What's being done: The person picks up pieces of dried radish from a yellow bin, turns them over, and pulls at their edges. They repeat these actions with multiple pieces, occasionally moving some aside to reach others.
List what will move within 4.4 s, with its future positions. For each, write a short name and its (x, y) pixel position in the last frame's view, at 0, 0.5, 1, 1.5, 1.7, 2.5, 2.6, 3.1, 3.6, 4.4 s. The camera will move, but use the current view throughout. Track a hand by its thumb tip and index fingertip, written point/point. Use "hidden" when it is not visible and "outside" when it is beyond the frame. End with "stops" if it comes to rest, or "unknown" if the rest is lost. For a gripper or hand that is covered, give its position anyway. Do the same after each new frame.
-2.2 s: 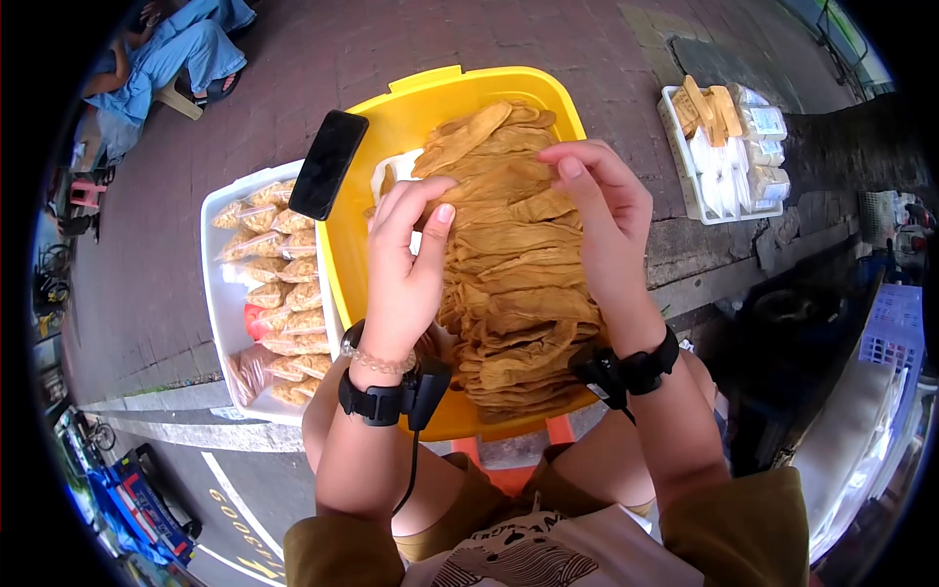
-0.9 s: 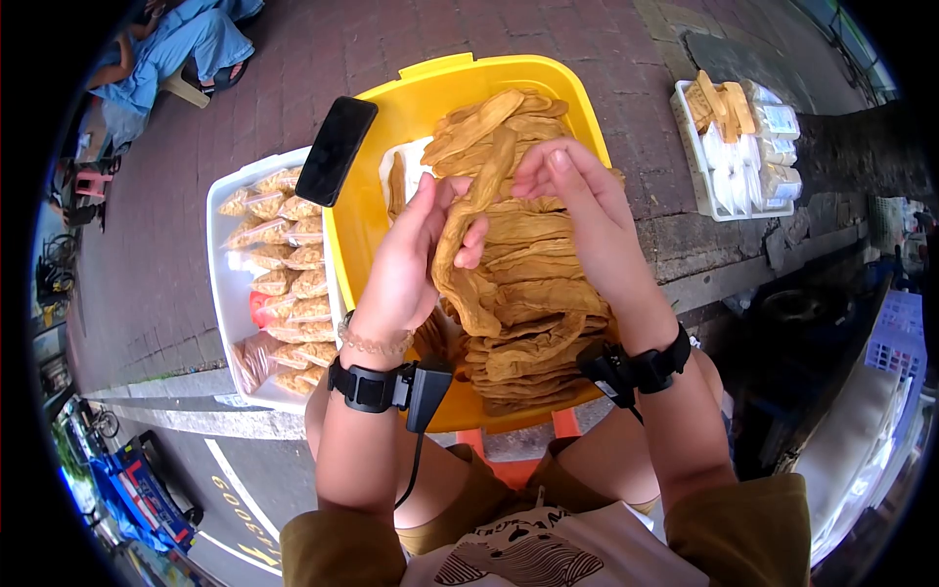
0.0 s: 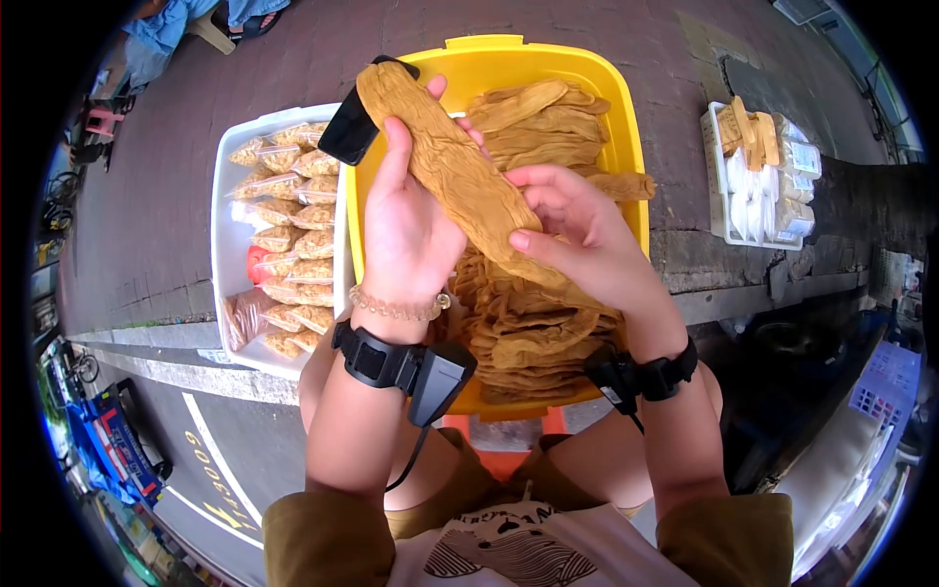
wide dried radish strip: (462, 173) (477, 170) (455, 114) (447, 106) (454, 109) (460, 122) (463, 119) (471, 128) (489, 145) (473, 164)
left hand: (389, 118)/(440, 82) (417, 108)/(452, 78) (500, 135)/(460, 90) (516, 149)/(413, 60) (522, 156)/(422, 59) (524, 155)/(454, 80) (529, 161)/(462, 78) (508, 140)/(469, 80) (452, 118)/(447, 74) (404, 142)/(398, 114)
right hand: (513, 228)/(506, 181) (531, 213)/(527, 150) (555, 201)/(558, 175) (554, 187)/(559, 182) (563, 179)/(570, 175) (555, 208)/(566, 196) (556, 203)/(568, 191) (581, 186)/(588, 182) (749, 178)/(763, 155) (551, 178)/(551, 175)

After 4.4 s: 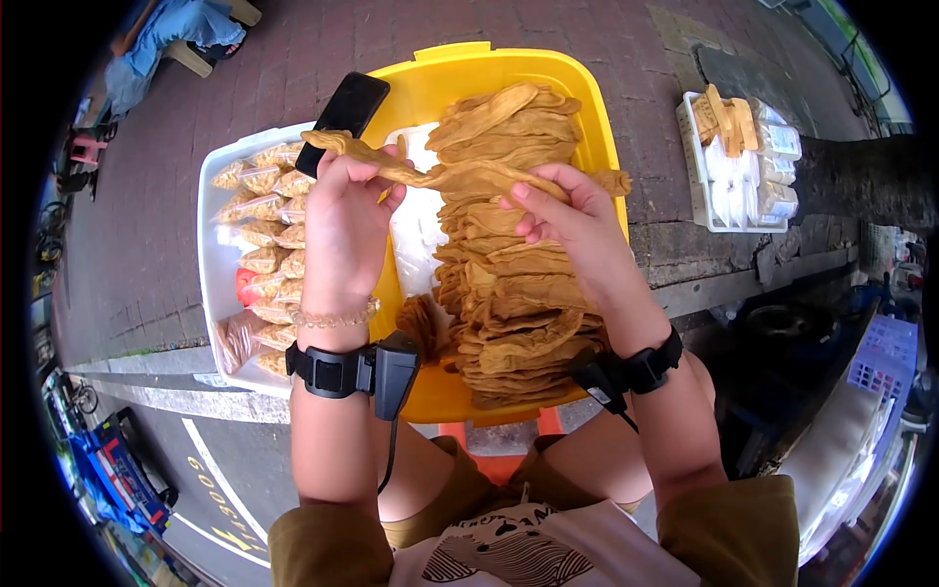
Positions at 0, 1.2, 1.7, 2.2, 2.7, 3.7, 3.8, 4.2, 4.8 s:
wide dried radish strip: (440, 176) (497, 140) (497, 140) hidden hidden hidden hidden hidden hidden
long dried radish strip: (605, 182) (534, 196) (527, 197) (512, 170) (504, 132) (508, 143) (508, 143) (508, 143) hidden
small bunch of dried radish strips: hidden hidden hidden hidden hidden hidden hidden (527, 299) (571, 280)
left hand: (371, 160)/(364, 133) (393, 166)/(403, 151) (395, 168)/(408, 157) (405, 151)/(431, 146) (391, 137)/(395, 124) (438, 168)/(420, 167) (426, 166)/(417, 165) (411, 166)/(416, 157) (367, 168)/(370, 158)
right hand: (517, 184)/(518, 180) (596, 208)/(596, 174) (589, 201)/(585, 196) (586, 188)/(576, 178) (625, 157)/(614, 145) (594, 175)/(609, 134) (579, 198)/(591, 156) (542, 295)/(539, 240) (532, 297)/(523, 282)

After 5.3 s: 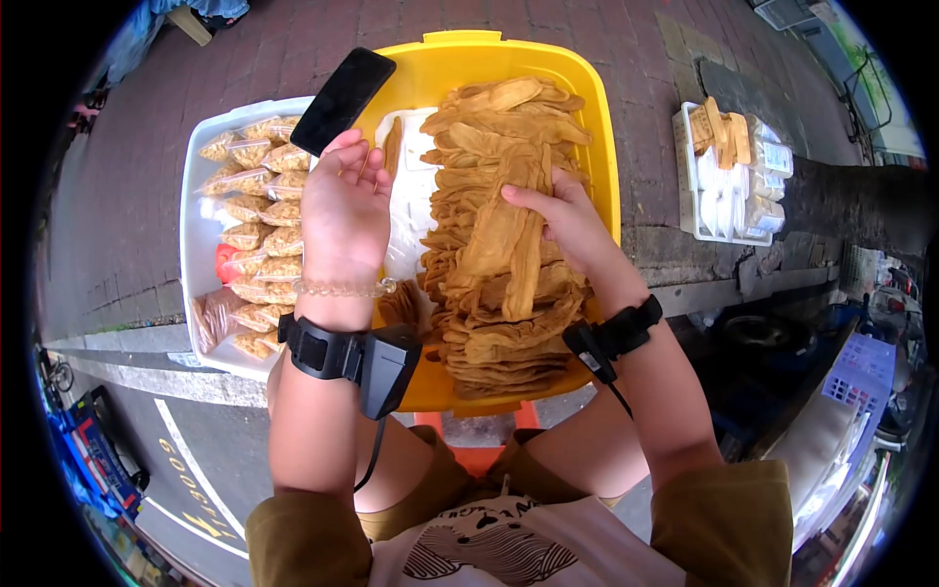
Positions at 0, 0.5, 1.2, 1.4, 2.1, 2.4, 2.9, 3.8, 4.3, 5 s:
small bunch of dried radish strips: (514, 220) (525, 141) (516, 122) (516, 122) (516, 122) (516, 122) (516, 122) hidden hidden hidden
short dried radish strip: hidden hidden hidden hidden hidden hidden hidden (553, 178) (547, 195) (520, 163)
flat dried radish strip: hidden hidden hidden hidden hidden hidden hidden (525, 247) (508, 221) (400, 157)
narrow dried radish strip: hidden hidden hidden hidden hidden hidden hidden (498, 225) (454, 205) (349, 167)
left hand: (355, 141)/(354, 127) (358, 142)/(357, 129) (377, 134)/(383, 124) (385, 131)/(393, 124) (417, 142)/(427, 133) (404, 143)/(414, 133) (399, 146)/(411, 138) (542, 217)/(532, 192) (522, 204)/(509, 174) (382, 125)/(391, 116)
right hand: (503, 199)/(503, 185) (559, 153)/(566, 150) (521, 267)/(521, 227) (494, 322)/(492, 267) (503, 344)/(494, 316) (498, 337)/(484, 311) (497, 306)/(491, 282) (532, 162)/(535, 138) (556, 156)/(547, 147) (595, 158)/(610, 146)

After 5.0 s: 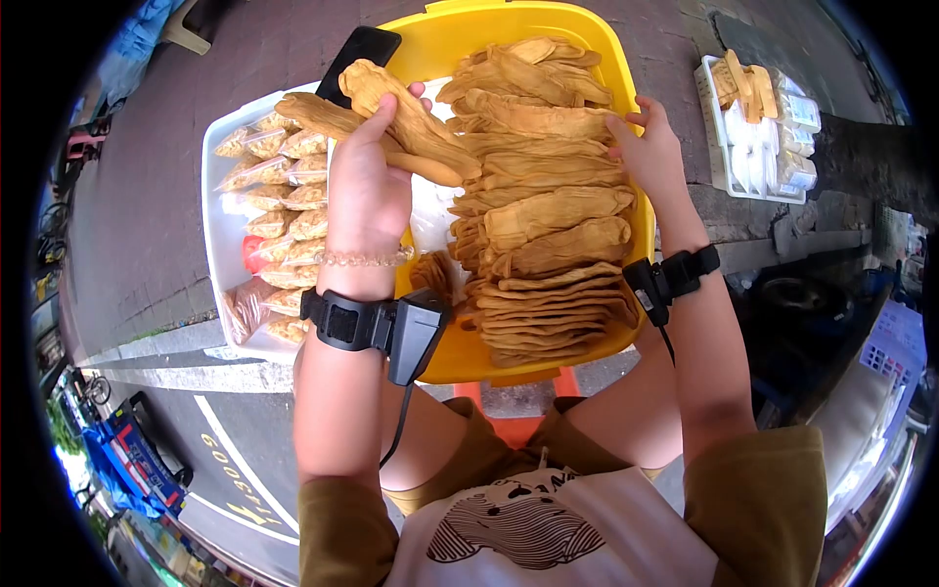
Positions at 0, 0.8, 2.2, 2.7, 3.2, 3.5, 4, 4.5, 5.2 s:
flat dried radish strip: (411, 120) (537, 114) (549, 122) (549, 122) (549, 122) (549, 122) (549, 122) hidden hidden
narrow dried radish strip: (359, 136) (378, 122) hidden hidden hidden hidden hidden hidden hidden
thick bunch of dried radish strips: hidden (552, 287) (581, 278) (577, 281) (578, 274) (553, 256) (543, 240) (512, 191) (364, 157)
left hand: (387, 90)/(398, 82) (390, 87)/(409, 76) (423, 94)/(445, 94) (430, 96)/(449, 92) (448, 97)/(463, 95) (464, 120)/(473, 124) (550, 196)/(546, 201) (516, 126)/(514, 116) (316, 82)/(319, 81)
right hand: (617, 109)/(631, 97) (552, 120)/(547, 115) (527, 312)/(525, 278) (530, 300)/(525, 282) (529, 301)/(532, 275) (557, 251)/(564, 231) (554, 241)/(553, 213) (559, 152)/(545, 137) (608, 127)/(622, 115)

